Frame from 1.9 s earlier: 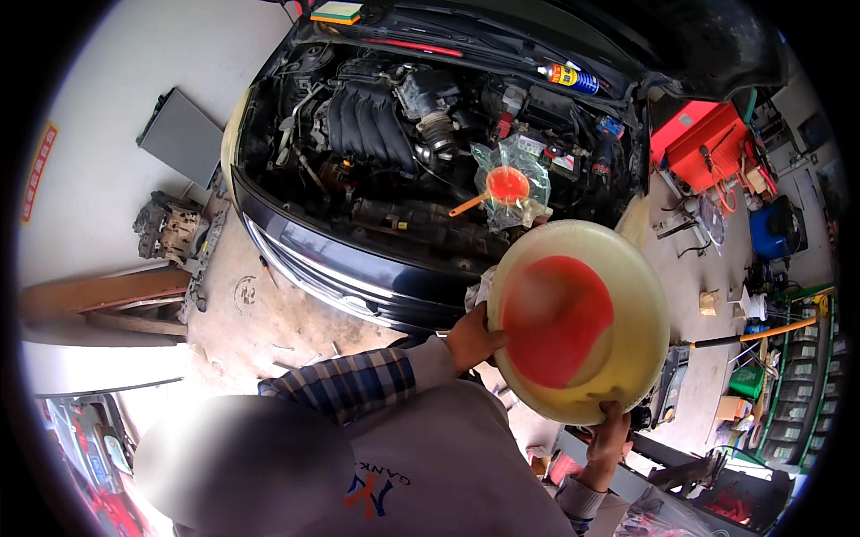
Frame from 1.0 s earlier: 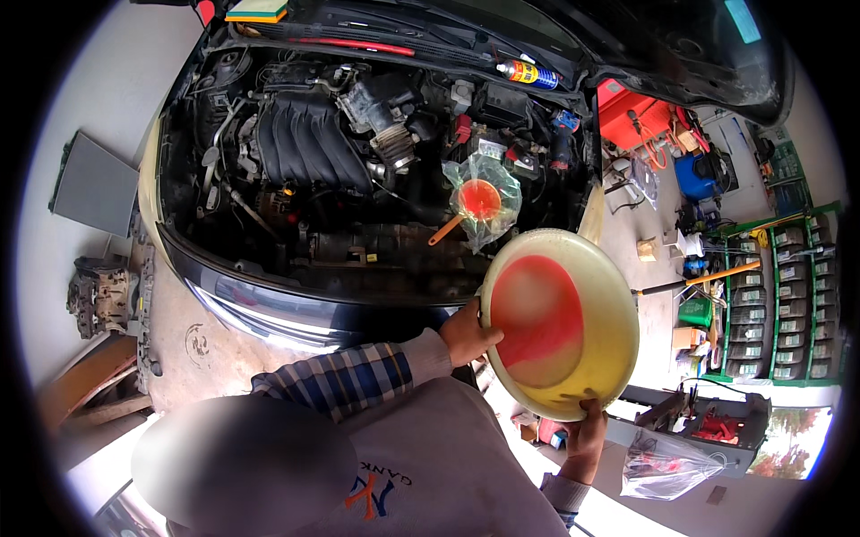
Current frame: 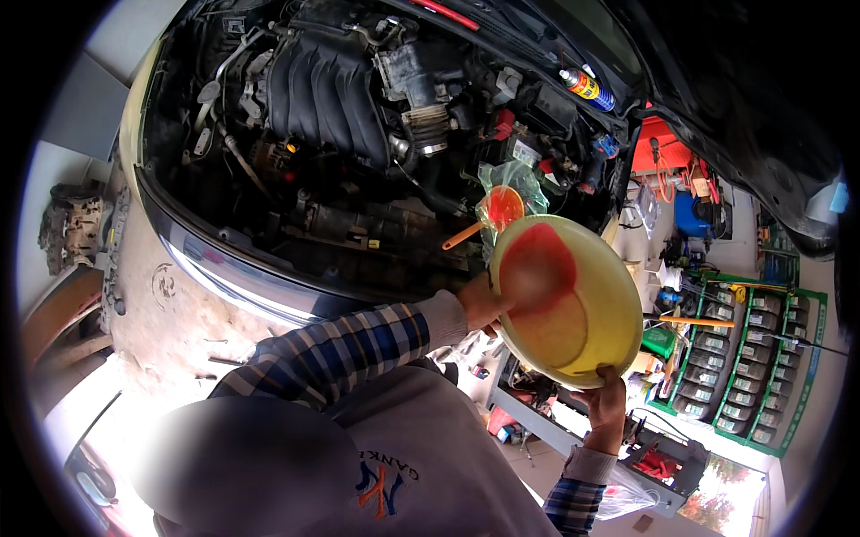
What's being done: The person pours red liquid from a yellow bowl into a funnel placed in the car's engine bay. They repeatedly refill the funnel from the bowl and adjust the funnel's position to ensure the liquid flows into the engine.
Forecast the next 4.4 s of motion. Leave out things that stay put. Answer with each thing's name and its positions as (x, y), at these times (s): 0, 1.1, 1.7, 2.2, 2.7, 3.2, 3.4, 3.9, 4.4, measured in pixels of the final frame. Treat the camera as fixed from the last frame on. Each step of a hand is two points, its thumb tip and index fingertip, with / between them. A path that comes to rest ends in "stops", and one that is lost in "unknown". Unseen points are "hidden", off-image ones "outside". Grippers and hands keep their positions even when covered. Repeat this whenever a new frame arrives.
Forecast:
yellow plastic bowl: (566, 302) (568, 287) (577, 313) (565, 359) (553, 382) (557, 390) (557, 384) (562, 376) (564, 370)
left hand: (514, 303)/(511, 288) (514, 295)/(511, 280) (525, 320)/(518, 283) (517, 366)/(514, 326) (500, 391)/(497, 355) (509, 407)/(506, 380) (506, 402)/(502, 373) (510, 395)/(502, 360) (512, 391)/(505, 357)
right hand: (603, 366)/(589, 364) (615, 351)/(602, 347) (589, 397)/(586, 378) (561, 433)/(557, 414) (550, 441)/(545, 429) (557, 439)/(553, 428) (560, 434)/(557, 423) (570, 425)/(565, 413) (575, 421)/(567, 410)

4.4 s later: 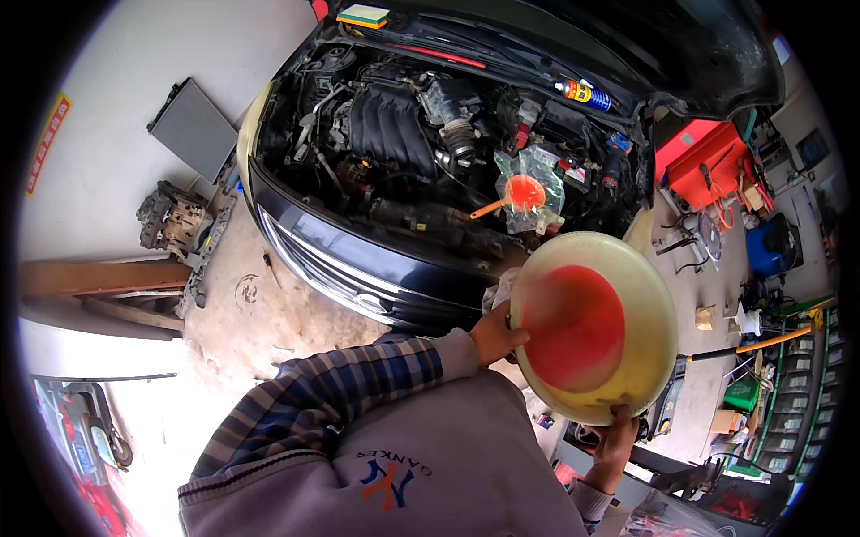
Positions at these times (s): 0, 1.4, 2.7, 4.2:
yellow plastic bowl: (594, 328) (545, 306) (532, 303) (535, 312)
left hand: (530, 335)/(527, 309) (482, 292)/(488, 270) (477, 289)/(477, 272) (372, 232)/(367, 227)
right hand: (619, 405)/(611, 396) (547, 400)/(548, 387) (536, 386)/(533, 376) (529, 385)/(525, 378)

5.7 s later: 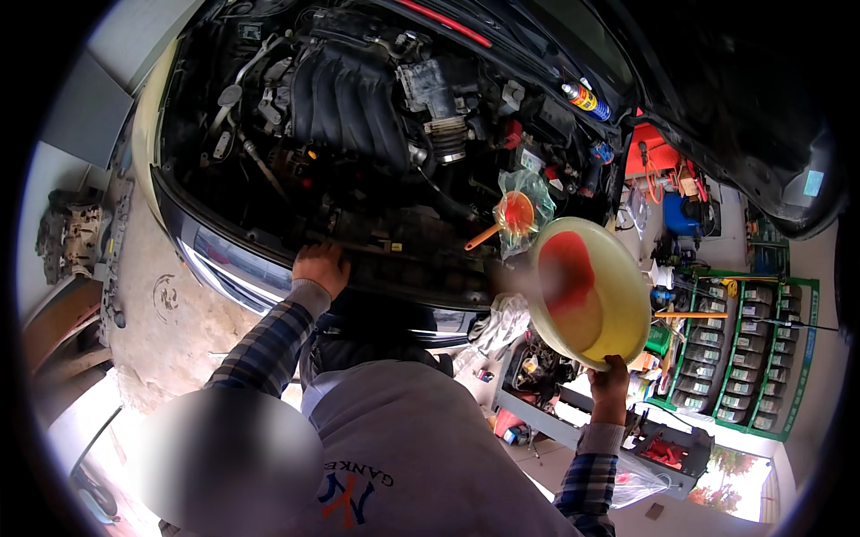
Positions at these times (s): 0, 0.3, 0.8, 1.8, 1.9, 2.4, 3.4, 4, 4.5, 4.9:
yellow plastic bowl: (589, 294) (590, 289) (587, 280) (586, 274) (586, 274) (590, 273) (588, 325) (559, 408) (557, 415) (550, 410)
left hand: (343, 260)/(335, 255) (343, 261)/(336, 254) (344, 261)/(337, 254) (347, 263)/(338, 253) (347, 263)/(339, 253) (348, 262)/(340, 250) (337, 260)/(334, 248) (351, 262)/(347, 238) (537, 418)/(519, 394) (519, 412)/(512, 396)
right hand: (609, 355)/(606, 350) (615, 347)/(611, 342) (616, 337)/(613, 330) (622, 330)/(619, 319) (622, 330)/(619, 319) (626, 329)/(624, 317) (593, 398)/(589, 386) (544, 461)/(540, 451) (535, 460)/(533, 448) (532, 456)/(527, 446)

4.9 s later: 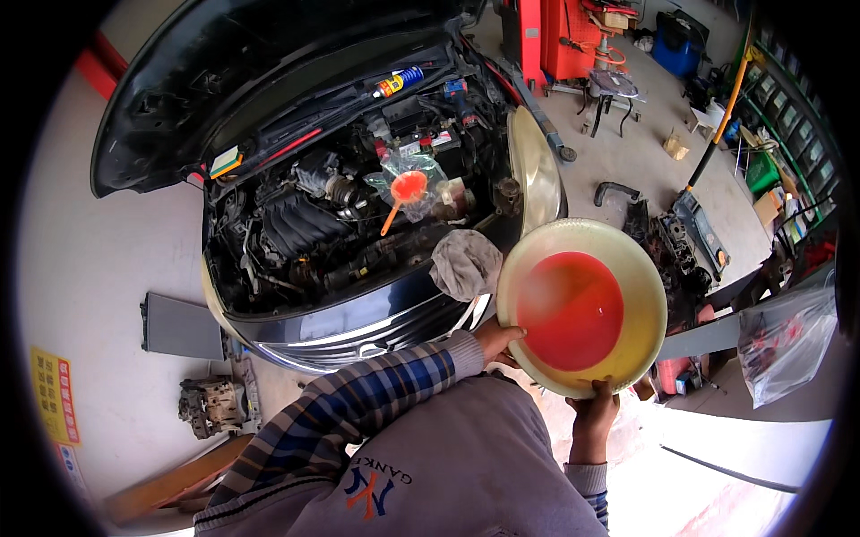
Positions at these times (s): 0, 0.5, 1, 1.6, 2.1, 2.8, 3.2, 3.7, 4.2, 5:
yellow plastic bowl: (582, 309) (586, 308) (588, 311) (575, 307) (572, 305) (567, 303) (550, 284) (506, 247) (460, 212) (450, 186)
left hand: (526, 331)/(526, 322) (526, 336)/(526, 319) (529, 340)/(531, 322) (518, 339)/(519, 324) (513, 338)/(515, 320) (510, 335)/(512, 319) (495, 320)/(498, 308) (452, 283)/(460, 272) (416, 246)/(431, 242) (421, 222)/(437, 225)
right hand: (602, 380)/(596, 372) (607, 381)/(601, 376) (613, 382)/(607, 375) (605, 377)/(602, 369) (601, 374)/(598, 367) (600, 367)/(594, 363) (588, 350)/(585, 344) (554, 317)/(551, 316) (516, 259)/(518, 265) (499, 204)/(502, 216)

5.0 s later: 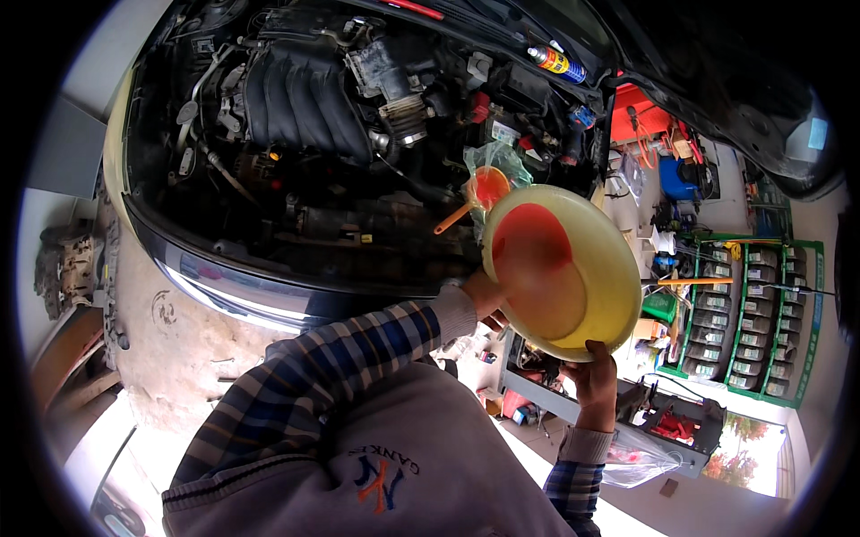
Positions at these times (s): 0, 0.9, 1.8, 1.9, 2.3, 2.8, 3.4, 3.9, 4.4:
yellow plastic bowl: (562, 274) (564, 253) (565, 248) (566, 247) (567, 247) (565, 246) (564, 267) (575, 286) (565, 332)
left hand: (518, 290)/(517, 288) (517, 274)/(515, 283) (519, 272)/(519, 281) (519, 272)/(519, 281) (520, 270)/(521, 281) (526, 263)/(527, 268) (542, 271)/(521, 241) (532, 311)/(518, 260) (515, 349)/(512, 309)
right hand: (592, 340)/(580, 339) (605, 316)/(590, 321) (610, 308)/(598, 313) (611, 307)/(599, 312) (613, 307)/(601, 311) (612, 312)/(602, 313) (596, 344)/(584, 335) (587, 363)/(577, 350) (538, 409)/(540, 399)

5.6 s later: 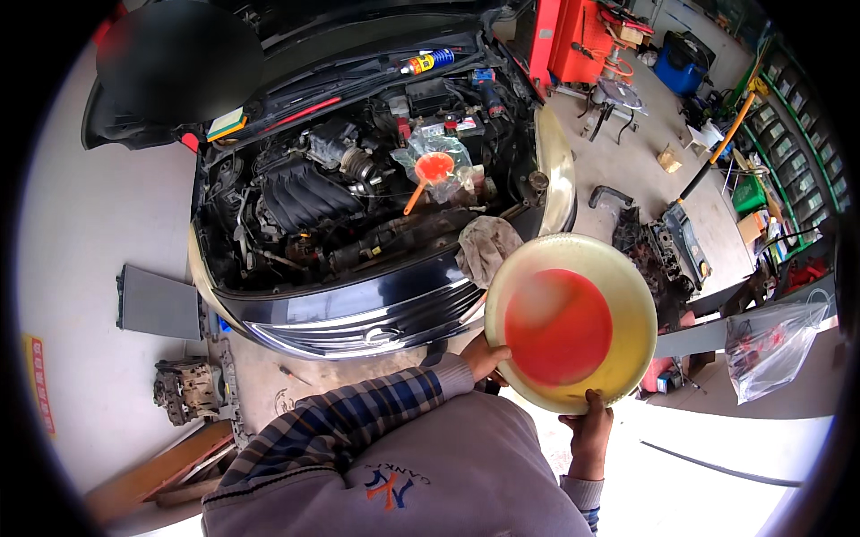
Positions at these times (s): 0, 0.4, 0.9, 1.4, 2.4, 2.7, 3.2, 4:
yellow plastic bowl: (571, 322) (573, 316) (561, 305) (548, 268) (513, 189) (496, 175) (494, 166) (486, 159)
left hand: (511, 352)/(513, 336) (515, 350)/(514, 334) (506, 341)/(508, 328) (490, 304)/(496, 293) (465, 226)/(476, 225) (456, 210)/(469, 208) (455, 197)/(468, 196) (456, 195)/(472, 202)
right hand: (593, 391)/(583, 389) (602, 380)/(594, 378) (597, 364)/(589, 367) (588, 333)/(581, 337) (582, 230)/(578, 249) (565, 201)/(563, 226) (565, 183)/(567, 207) (550, 161)/(557, 187)

